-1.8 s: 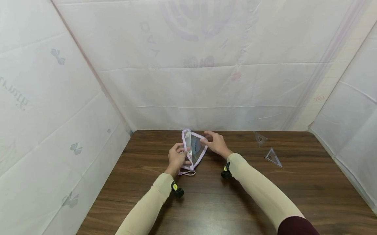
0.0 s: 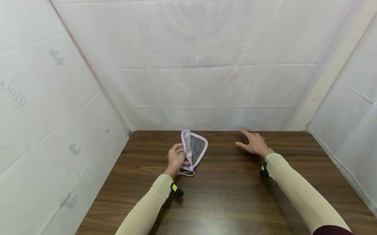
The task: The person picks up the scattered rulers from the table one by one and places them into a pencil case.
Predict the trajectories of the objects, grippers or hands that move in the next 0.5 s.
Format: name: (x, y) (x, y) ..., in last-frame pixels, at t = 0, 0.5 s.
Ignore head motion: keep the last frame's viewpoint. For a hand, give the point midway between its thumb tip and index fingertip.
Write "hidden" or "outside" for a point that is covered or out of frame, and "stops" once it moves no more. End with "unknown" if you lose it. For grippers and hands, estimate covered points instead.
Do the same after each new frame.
right hand: (235, 136) (247, 137)

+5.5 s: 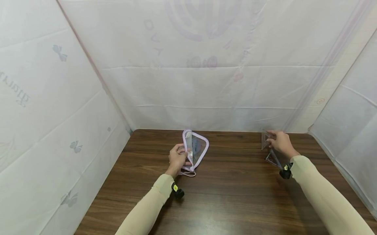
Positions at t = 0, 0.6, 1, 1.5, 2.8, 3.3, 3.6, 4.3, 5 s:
clear gray triangle ruler: (265, 140) (263, 138) (259, 138) (253, 138) (240, 138) (234, 138) (230, 139) (221, 140) (211, 140)
right hand: (263, 136) (261, 135) (257, 134) (251, 134) (238, 135) (232, 135) (227, 136) (218, 136) (209, 138)

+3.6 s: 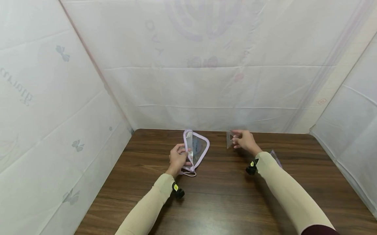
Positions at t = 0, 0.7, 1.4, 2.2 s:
clear gray triangle ruler: (230, 139) (221, 140) (212, 140) (202, 143)
right hand: (228, 136) (219, 136) (209, 138) (198, 141)

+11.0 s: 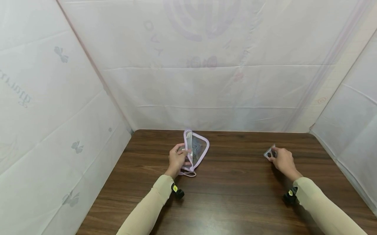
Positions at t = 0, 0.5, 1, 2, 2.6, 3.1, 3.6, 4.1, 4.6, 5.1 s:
clear purple triangle ruler: (271, 154) (271, 154) (272, 154) (264, 149) (254, 144) (245, 141) (236, 140) (227, 139) (220, 138) (211, 138)
right hand: (267, 154) (268, 153) (269, 152) (262, 145) (252, 140) (243, 138) (234, 136) (224, 135) (216, 134) (208, 135)

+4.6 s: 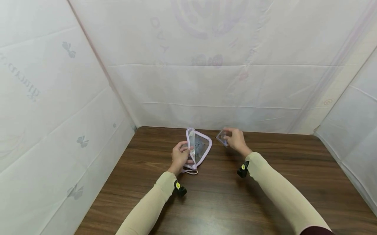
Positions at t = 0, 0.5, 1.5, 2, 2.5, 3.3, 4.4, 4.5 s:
clear purple triangle ruler: (223, 137) (214, 137) (204, 141) (200, 143) stops
right hand: (219, 133) (211, 134) (200, 137) (195, 139) (194, 141) (194, 141) (197, 138) (197, 137)

